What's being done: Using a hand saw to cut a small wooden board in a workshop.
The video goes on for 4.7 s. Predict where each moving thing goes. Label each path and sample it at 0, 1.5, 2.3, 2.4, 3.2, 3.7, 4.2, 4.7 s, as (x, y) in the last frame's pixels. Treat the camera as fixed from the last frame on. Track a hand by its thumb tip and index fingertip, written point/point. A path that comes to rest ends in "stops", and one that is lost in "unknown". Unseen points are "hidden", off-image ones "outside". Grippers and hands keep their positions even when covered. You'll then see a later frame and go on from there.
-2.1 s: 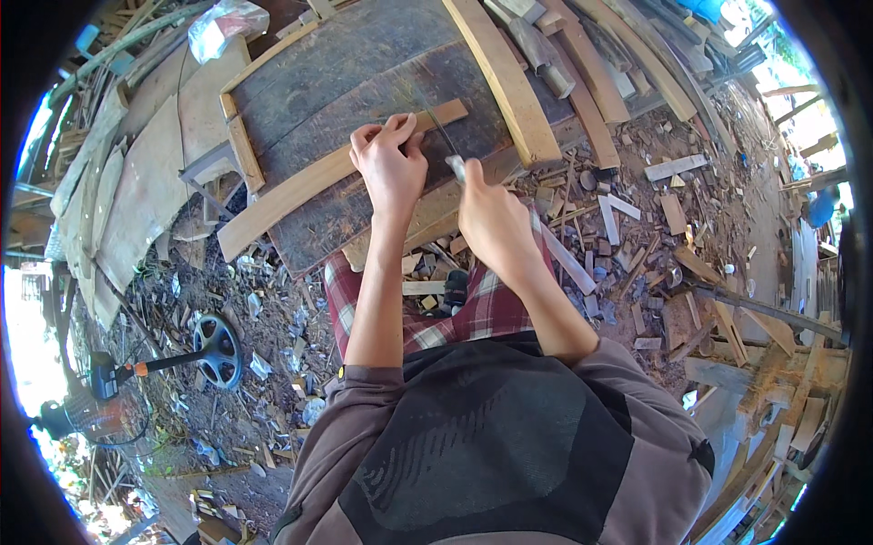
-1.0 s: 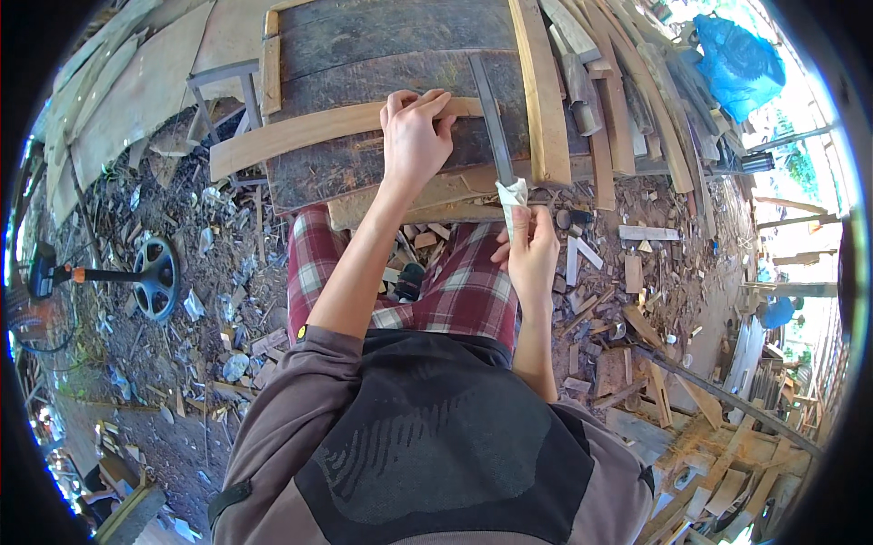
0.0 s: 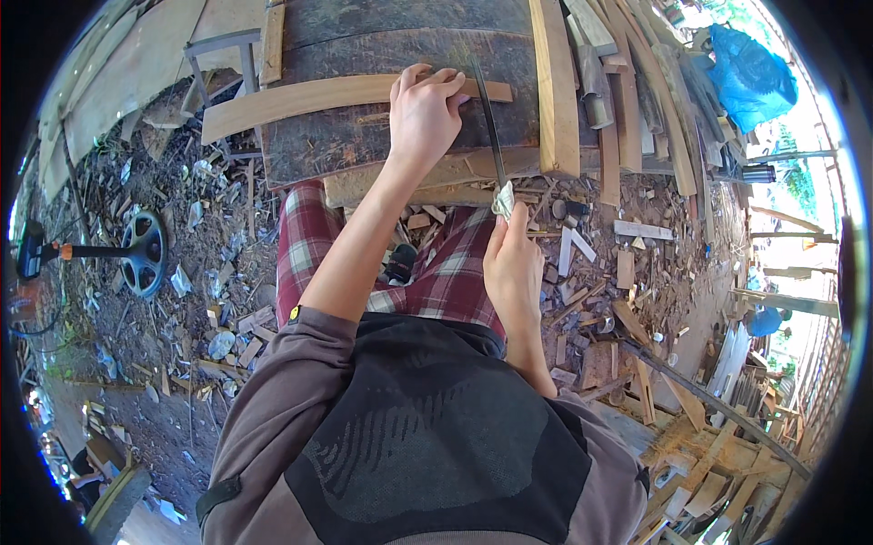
hand saw with cloth-wrapped handle: (494, 140) (490, 132) (489, 106) (490, 107) (487, 97) (497, 131) (491, 110) (488, 95)
right hand: (499, 223)/(511, 214) (502, 212)/(513, 206) (493, 183)/(504, 182) (492, 186)/(504, 185) (495, 173)/(506, 170) (501, 218)/(511, 214) (494, 192)/(505, 190) (491, 166)/(503, 166)

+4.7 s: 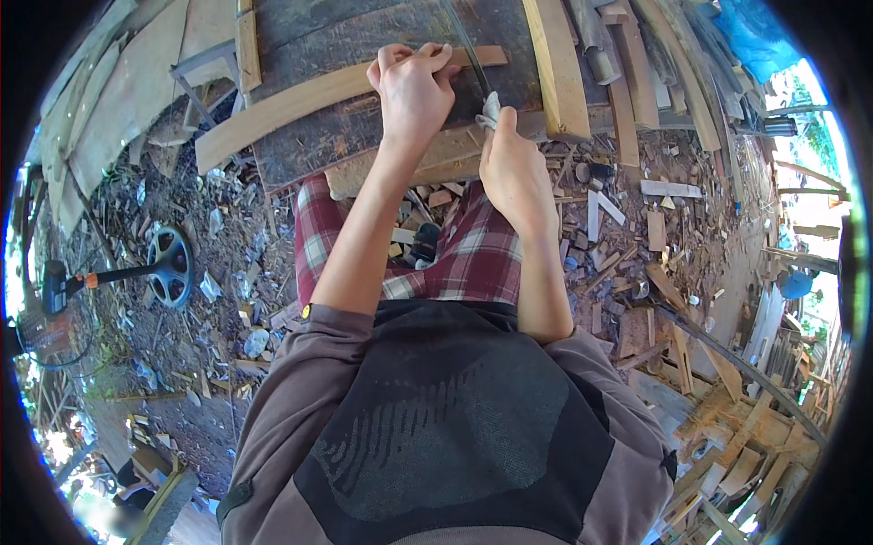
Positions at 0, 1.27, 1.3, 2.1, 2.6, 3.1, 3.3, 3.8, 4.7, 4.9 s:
long thin wooden board: (345, 83) (337, 81) (338, 83) (346, 77) (346, 80) (336, 59) (333, 54) (296, 55) (158, 92) (147, 105)
hand saw with cloth-wrapped handle: (476, 61) (496, 114) (495, 113) (489, 82) (553, 97) (521, 106) (509, 107) (508, 75) (466, 79) (475, 79)
left hand: (442, 70)/(449, 52) (442, 67)/(446, 49) (443, 67)/(447, 49) (455, 70)/(460, 52) (454, 68)/(456, 52) (438, 34)/(432, 32) (433, 35)/(429, 25) outside unknown
right hand: (492, 136)/(505, 134) (514, 200)/(526, 193) (512, 198)/(525, 191) (502, 170)/(516, 164) (539, 197)/(546, 195) (519, 198)/(527, 202) (508, 199)/(520, 198) (508, 198)/(518, 178) (492, 204)/(494, 184) (496, 205)/(497, 185)

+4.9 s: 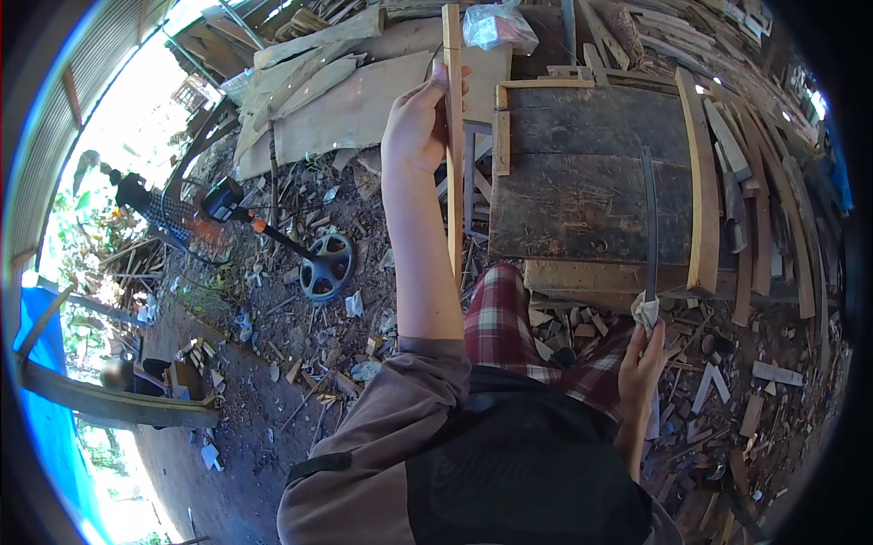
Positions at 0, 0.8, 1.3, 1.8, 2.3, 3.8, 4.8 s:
long thin wooden board: (454, 143) (454, 146) (544, 190) (534, 204) stops
hand saw with cloth-wrapped handle: (652, 232) (643, 232) (684, 246) (638, 233) (631, 223) (637, 236) (636, 237)
left hand: (434, 63)/(466, 73) (442, 69)/(467, 79) (615, 189)/(613, 175) (603, 184)/(591, 162) (590, 184)/(579, 149) (585, 178)/(573, 145) (585, 180)/(586, 137)
right hand: (640, 329)/(645, 316) (635, 328)/(643, 316) (659, 325)/(664, 322) (632, 307)/(646, 294) (628, 294)/(641, 281) (639, 308)/(648, 304) (640, 310)/(648, 307)

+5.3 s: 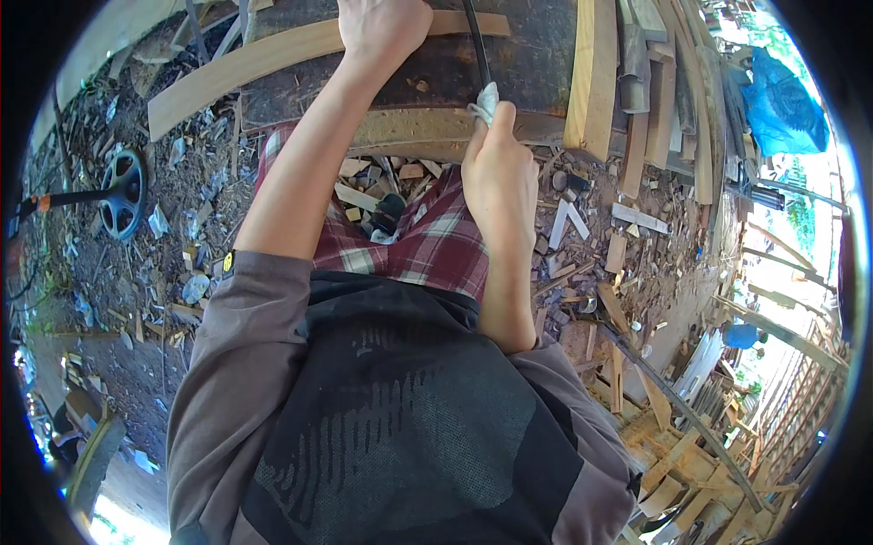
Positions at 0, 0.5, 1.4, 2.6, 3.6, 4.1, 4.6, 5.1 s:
hand saw with cloth-wrapped handle: (477, 41) (480, 51) (482, 42) (480, 48) (480, 75) (482, 46) (477, 67) (482, 35)
right hand: (485, 133)/(498, 128) (487, 142)/(500, 137) (479, 131)/(496, 129) (485, 146)/(500, 139) (484, 186)/(498, 177) (486, 139)/(499, 133) (484, 169)/(496, 159) (489, 124)/(502, 117)

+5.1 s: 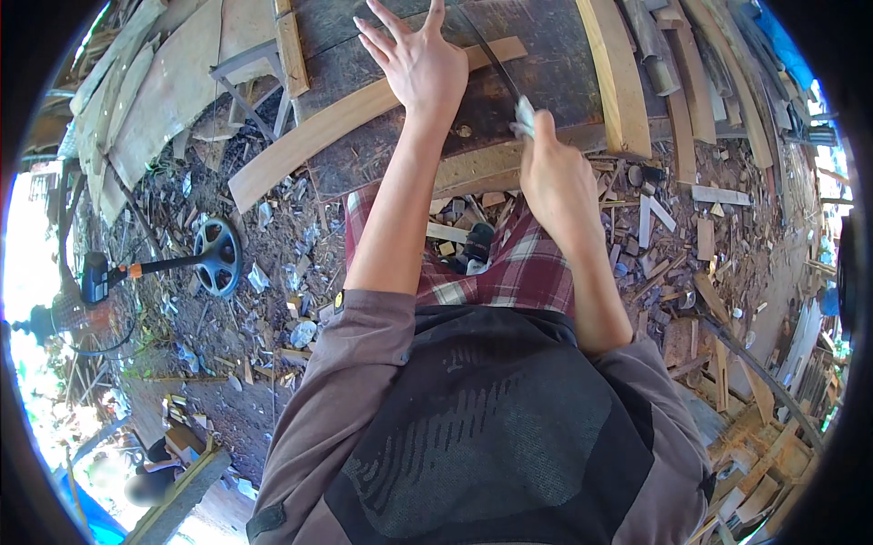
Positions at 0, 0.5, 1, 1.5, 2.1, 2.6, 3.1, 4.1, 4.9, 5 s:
long thin wooden board: (366, 104) (367, 105) (357, 105) (358, 107) (360, 116) (361, 110) (355, 109) (361, 123) stops
hand saw with cloth-wrapped handle: (496, 65) (500, 69) (532, 111) (524, 109) (531, 98) (523, 117) (516, 111) (495, 80) (510, 102) (520, 120)
left hand: (436, 45)/outside (437, 44)/outside (431, 40)/outside (433, 40)/outside (439, 41)/(417, 14) (461, 76)/(452, 51) (464, 73)/(451, 50) (473, 91)/(459, 69) stops
right hand: (532, 147)/(543, 138) (533, 155)/(545, 146) (569, 212)/(581, 197) (556, 212)/(568, 201) (572, 193)/(583, 182) (547, 222)/(561, 215) (546, 214)/(558, 210) (529, 170)/(542, 167) (539, 202)/(552, 200) (545, 222)/(558, 215)

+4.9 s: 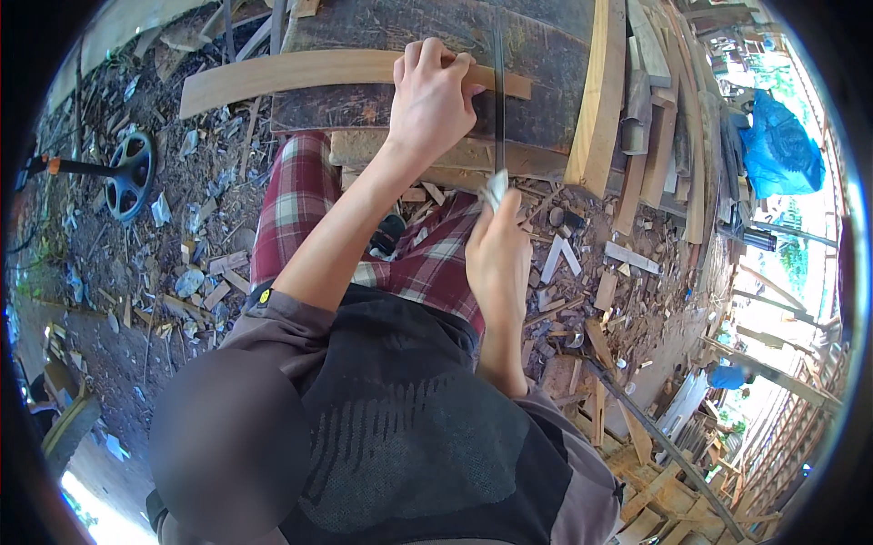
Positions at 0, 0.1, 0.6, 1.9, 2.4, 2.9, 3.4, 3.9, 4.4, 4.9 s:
long thin wooden board: (353, 65) (354, 64) (356, 66) (365, 64) stops
hand saw with cloth-wrapped handle: (499, 109) (501, 127) (501, 94) (499, 147) (494, 127) (504, 72) (502, 85) (493, 128) (494, 127) (500, 77)
right hand: (488, 207)/(500, 209) (487, 227)/(500, 225) (489, 186)/(502, 187) (479, 244)/(495, 237) (479, 227)/(494, 220) (489, 161)/(501, 161) (483, 174)/(496, 170) (480, 229)/(493, 218) (481, 230)/(494, 217) (485, 169)/(497, 157)

